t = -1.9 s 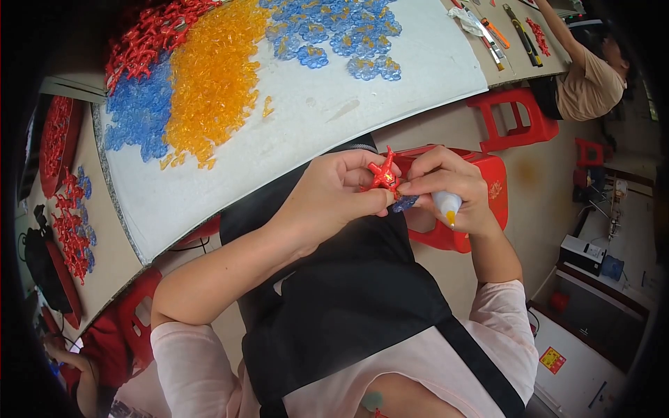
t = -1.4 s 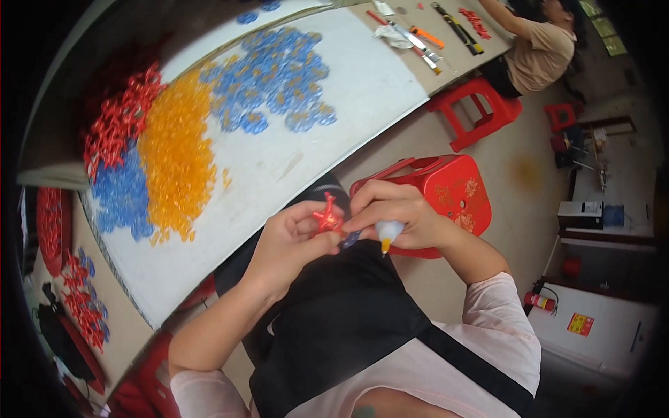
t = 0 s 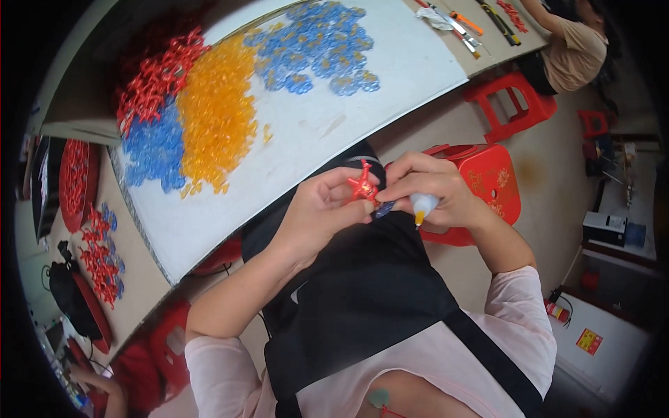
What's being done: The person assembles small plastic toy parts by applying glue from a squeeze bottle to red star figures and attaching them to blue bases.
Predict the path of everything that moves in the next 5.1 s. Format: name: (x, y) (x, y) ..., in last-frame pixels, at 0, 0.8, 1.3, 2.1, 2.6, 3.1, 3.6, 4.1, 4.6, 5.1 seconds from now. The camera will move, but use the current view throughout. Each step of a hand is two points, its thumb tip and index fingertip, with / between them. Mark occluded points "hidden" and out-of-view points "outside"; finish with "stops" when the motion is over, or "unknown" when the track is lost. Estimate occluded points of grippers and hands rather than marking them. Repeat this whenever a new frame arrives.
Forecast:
glue squeeze bottle with yellow nozzle: (423, 204) (415, 184) (409, 182) (411, 193) (394, 216) (405, 214) (405, 218) (418, 195) (419, 199) (404, 230)
red plastic toy figure: (364, 186) (352, 195) (349, 183) (352, 182) (357, 189) (352, 195) (355, 197) (382, 169) (357, 190) (349, 200)
translucent blue toy base: (384, 208) (370, 176) (373, 195) (377, 200) (371, 190) (369, 193) (371, 195) (376, 198) (378, 194) (368, 194)
left hand: (370, 203)/(373, 178) (348, 199)/(355, 179) (358, 200)/(356, 168) (360, 202)/(361, 167) (364, 206)/(351, 163) (359, 206)/(356, 179) (357, 205)/(351, 183) (370, 213)/(365, 179) (355, 204)/(362, 175) (352, 201)/(357, 170)
right hand: (392, 213)/(384, 200) (380, 196)/(375, 165) (381, 201)/(373, 171) (382, 205)/(370, 192) (378, 198)/(374, 185) (375, 196)/(376, 186) (378, 197)/(379, 188) (383, 203)/(388, 188) (384, 205)/(386, 193) (366, 217)/(373, 208)

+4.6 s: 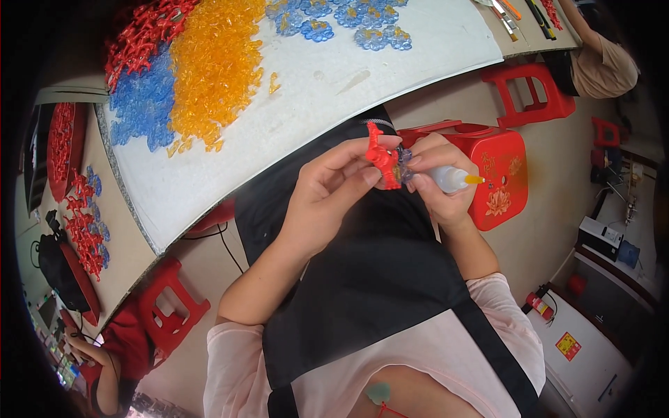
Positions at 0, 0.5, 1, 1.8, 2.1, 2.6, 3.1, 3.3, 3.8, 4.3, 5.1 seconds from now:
glue squeeze bottle with yellow nozzle: (450, 179) (429, 211) (425, 209) (440, 158) (438, 151) (427, 170) (431, 181) (432, 175) (426, 198) stops
red plastic toy figure: (382, 158) (369, 167) (368, 166) (379, 162) (370, 149) (369, 131) (397, 137) (401, 133) (391, 150) (387, 158) (390, 149)
translucent blue toy base: (403, 165) (393, 163) (391, 160) (398, 168) (388, 161) (385, 150) (387, 156) (388, 156) (389, 173) stops
left hand: (377, 174)/(389, 140) (373, 169)/(382, 134) (379, 173)/(382, 133) (382, 174)/(389, 139) (372, 161)/(373, 143) (370, 153)/(369, 122) (375, 159)/(378, 126) (378, 158)/(379, 127) (382, 171)/(378, 145) (382, 174)/(377, 145) (384, 171)/(380, 151)
right hand: (408, 178)/(415, 165) (385, 189)/(397, 181) (383, 189)/(393, 179) (405, 161)/(405, 143) (403, 155)/(401, 144) (389, 164)/(400, 142) (392, 168)/(400, 153) (392, 169)/(401, 152) (397, 173)/(401, 161) (396, 176)/(399, 165) (398, 175)/(406, 165)

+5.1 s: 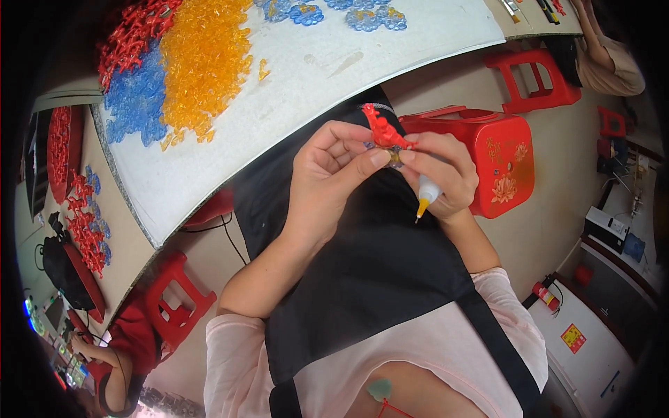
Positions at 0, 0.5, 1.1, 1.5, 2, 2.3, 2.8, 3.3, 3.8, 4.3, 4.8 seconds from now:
glue squeeze bottle with yellow nozzle: (429, 188) (432, 184) (433, 177) (434, 174) (439, 178) (433, 189) (438, 164) (439, 170) (446, 159) (407, 138) (398, 142)
red plastic toy figure: (386, 132) (400, 122) (396, 119) (395, 115) (410, 125) (403, 144) (390, 118) (385, 128) (382, 126) (108, 197) (85, 188)
translucent blue toy base: (389, 155) (390, 151) (392, 150) (391, 148) (397, 155) (392, 153) (396, 152) (395, 163) (413, 150) (121, 191) (98, 183)
left hand: (380, 155)/(375, 134) (374, 155)/(370, 137) (376, 155)/(374, 135) (376, 152)/(374, 135) (383, 165)/(378, 144) (379, 163)/(377, 140) (362, 128)/(361, 106) (373, 138)/(376, 116) (384, 153)/(382, 103) (112, 204)/(95, 195) (103, 206)/(79, 199)
right hand: (395, 159)/(403, 148) (394, 156)/(407, 146) (396, 151)/(409, 140) (398, 150)/(407, 137) (399, 155)/(413, 146) (401, 155)/(413, 147) (398, 156)/(405, 138) (395, 167)/(402, 149) (407, 159)/(412, 136) (374, 145)/(376, 122) (367, 150)/(364, 127)

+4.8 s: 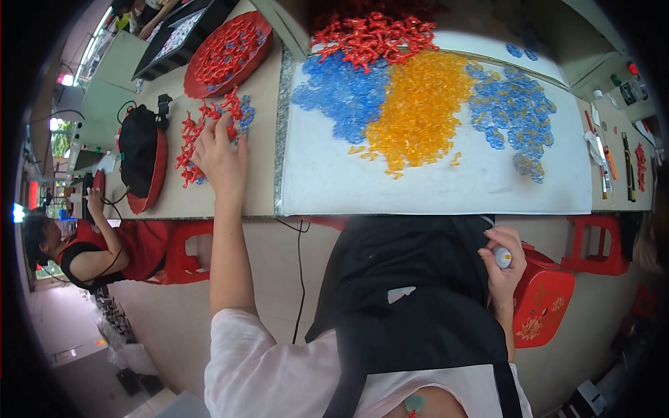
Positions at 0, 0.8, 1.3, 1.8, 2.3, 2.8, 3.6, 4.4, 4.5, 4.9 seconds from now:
glue squeeze bottle with yellow nozzle: (502, 256) (531, 249) (527, 254) (543, 260) (557, 299) (535, 306) (530, 304) (536, 301) (533, 299) (529, 297)
red plastic toy figure: hidden hidden (444, 9) (479, 191) (490, 238) stops
left hand: (242, 138)/(228, 113) (445, 36)/(443, 27) (452, 18)/(447, 12) (477, 200)/(479, 177) (489, 249)/(492, 222) (493, 249)/(499, 222) (494, 249)/(502, 222) (489, 242)/(495, 224) stops
right hand: (479, 250)/(489, 235) (518, 242)/(525, 229) (513, 246)/(523, 228) (538, 271)/(548, 246) (554, 315)/(571, 291) (504, 321)/(548, 304) (499, 318)/(543, 301) (507, 311)/(548, 301) (504, 310)/(546, 300) (504, 309)/(539, 297)

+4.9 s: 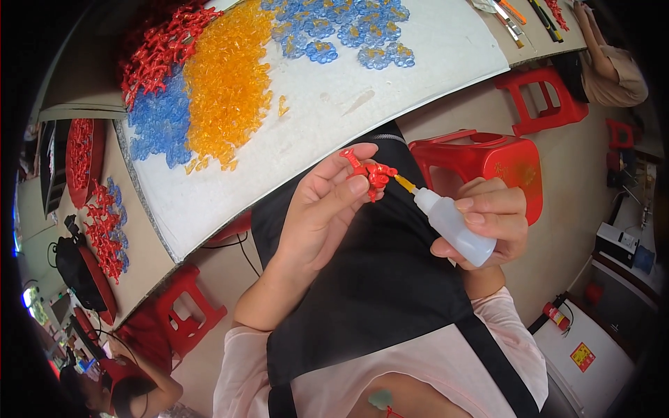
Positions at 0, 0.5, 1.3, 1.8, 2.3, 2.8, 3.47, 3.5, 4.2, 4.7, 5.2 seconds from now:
glue squeeze bottle with yellow nozzle: (455, 225) (498, 141) outside (482, 89) (483, 179) (480, 187) (480, 196) (480, 196) (480, 197) (484, 212) (485, 204)
red plastic toy figure: (372, 173) (298, 145) (284, 146) (318, 141) (378, 173) (393, 185) (396, 184) (396, 184) (399, 181) (407, 188) (410, 174)
translucent blue toy base: hidden hidden outside (435, 78) (436, 186) (434, 204) (430, 200) (430, 200) (428, 201) (432, 213) (435, 201)
left hand: (359, 179)/(369, 148) (286, 152)/(295, 122) (272, 154)/(281, 127) (303, 145)/(320, 124) (366, 170)/(384, 152) (387, 184)/(401, 171) (392, 181)/(403, 170) (392, 181)/(403, 170) (398, 178)/(407, 167) (410, 185)/(416, 180) (416, 187)/(421, 168)
right hand: (426, 254)/(468, 220) (474, 143)/(501, 128) outside (438, 82)/(432, 62) (435, 193)/(437, 169) (436, 206)/(434, 187) (435, 204)/(429, 183) (436, 204)/(429, 184) (432, 213)/(426, 186) (438, 217)/(431, 198) (440, 205)/(431, 185)

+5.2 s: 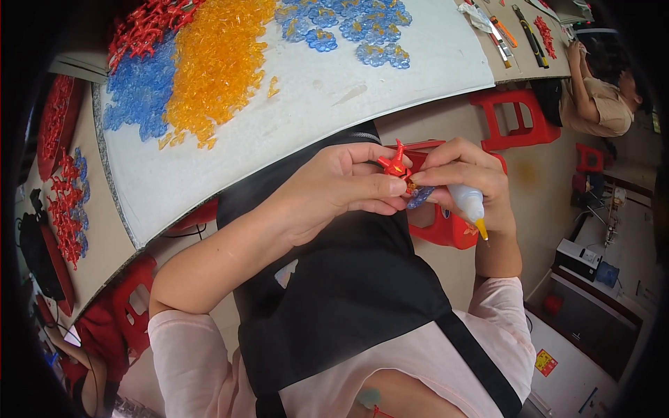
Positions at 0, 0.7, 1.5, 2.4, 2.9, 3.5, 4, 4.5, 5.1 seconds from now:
glue squeeze bottle with yellow nozzle: (468, 203) (461, 203) (464, 204) (467, 209) (458, 194) (453, 184) (449, 184) (457, 176) (471, 182)
red plastic toy figure: (396, 168) (393, 162) (398, 163) (399, 167) (396, 157) (390, 153) (391, 151) (323, 140) (80, 210)
translucent blue toy base: (419, 196) (415, 191) (417, 193) (417, 197) (412, 186) (408, 183) (407, 178) (344, 151) (93, 212)
left hand: (404, 181)/(406, 165) (403, 182)/(404, 162) (407, 184)/(408, 164) (405, 186)/(408, 167) (401, 175)/(404, 166) (395, 171)/(398, 160) (391, 157)/(394, 153) (312, 136)/(326, 134) (89, 213)/(82, 209)
right hand: (423, 201)/(419, 180) (418, 195)/(417, 173) (422, 198)/(423, 176) (423, 202)/(425, 183) (416, 188)/(422, 175) (412, 185)/(419, 171) (411, 180)/(415, 167) (421, 174)/(428, 156) (445, 173)/(448, 162)

